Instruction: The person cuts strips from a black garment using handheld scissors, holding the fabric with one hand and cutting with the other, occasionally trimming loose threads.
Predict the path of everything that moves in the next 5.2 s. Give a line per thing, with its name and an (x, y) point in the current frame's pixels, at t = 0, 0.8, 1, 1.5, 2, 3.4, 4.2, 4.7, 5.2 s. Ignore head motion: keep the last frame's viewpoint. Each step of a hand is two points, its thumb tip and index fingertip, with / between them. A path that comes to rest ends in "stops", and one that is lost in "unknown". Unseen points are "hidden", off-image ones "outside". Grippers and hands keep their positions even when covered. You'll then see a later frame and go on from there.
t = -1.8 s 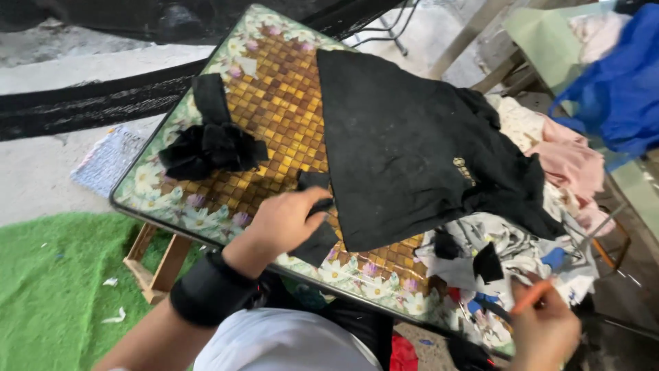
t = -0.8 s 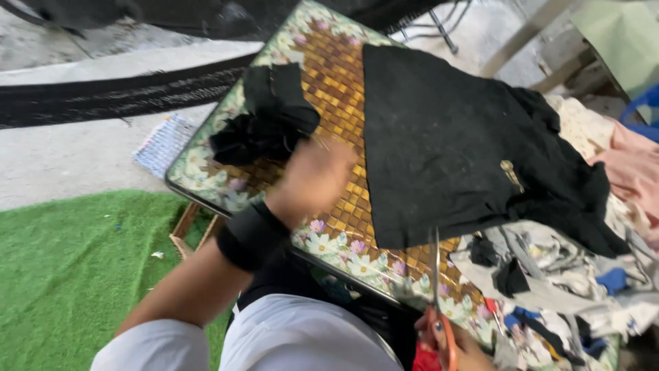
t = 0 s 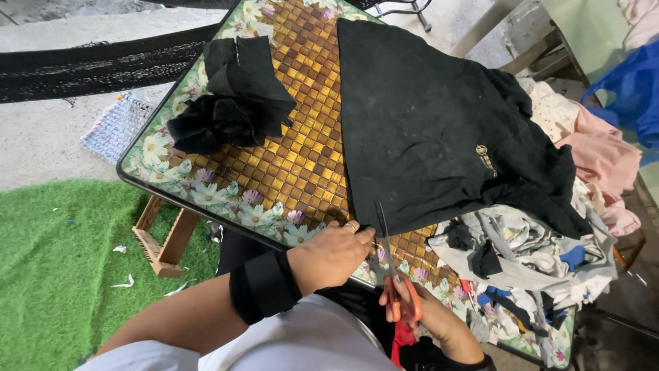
orange-handled scissors: (394, 273) (393, 270) (391, 272) (394, 267) (393, 265) (391, 216) (387, 183) (384, 166) (381, 149)
right hand: (397, 275)/(384, 297) (394, 280)/(392, 301) (391, 283)/(391, 302) (393, 271)/(388, 295) (392, 270)/(391, 292) (392, 215)/(390, 239) (385, 179)/(388, 211) (383, 160)/(385, 192) (380, 145)/(383, 175)

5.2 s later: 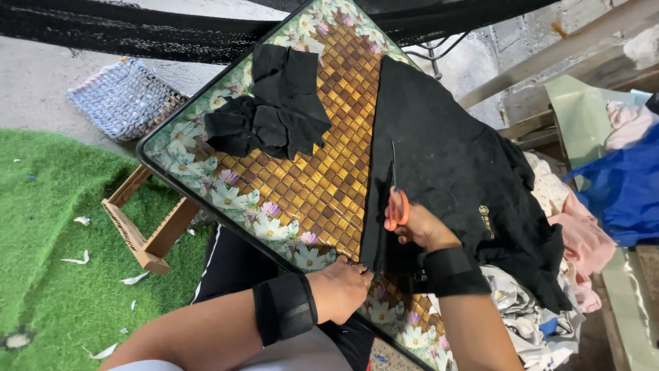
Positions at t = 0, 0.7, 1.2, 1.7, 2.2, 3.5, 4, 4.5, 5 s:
orange-handled scissors: (394, 191) (392, 187) (386, 178) (383, 183) (381, 175) (383, 139) (380, 143) (379, 146) (384, 134)
left hand: (341, 305)/(361, 279) (392, 175)/(388, 163) (355, 207)/(362, 137) (355, 210)/(361, 138) (355, 208)/(360, 137) (355, 206)/(359, 136) (354, 206)/(356, 137) stops
right hand: (395, 187)/(389, 216) (390, 181)/(383, 204) (387, 176)/(375, 207) (384, 180)/(376, 208) (381, 168)/(374, 196) (382, 135)/(377, 167) (377, 140)/(373, 168) (376, 141)/(372, 170) (386, 132)/(376, 165)

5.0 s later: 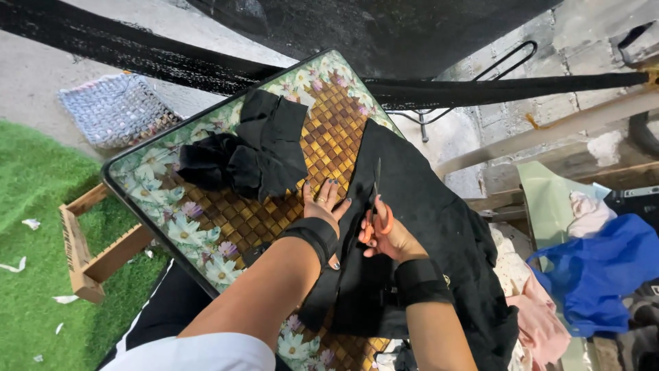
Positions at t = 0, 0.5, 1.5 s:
orange-handled scissors: (376, 200) (378, 184) (383, 155)
right hand: (378, 198)/(363, 228) (378, 181)/(367, 211) (382, 146)/(374, 173)

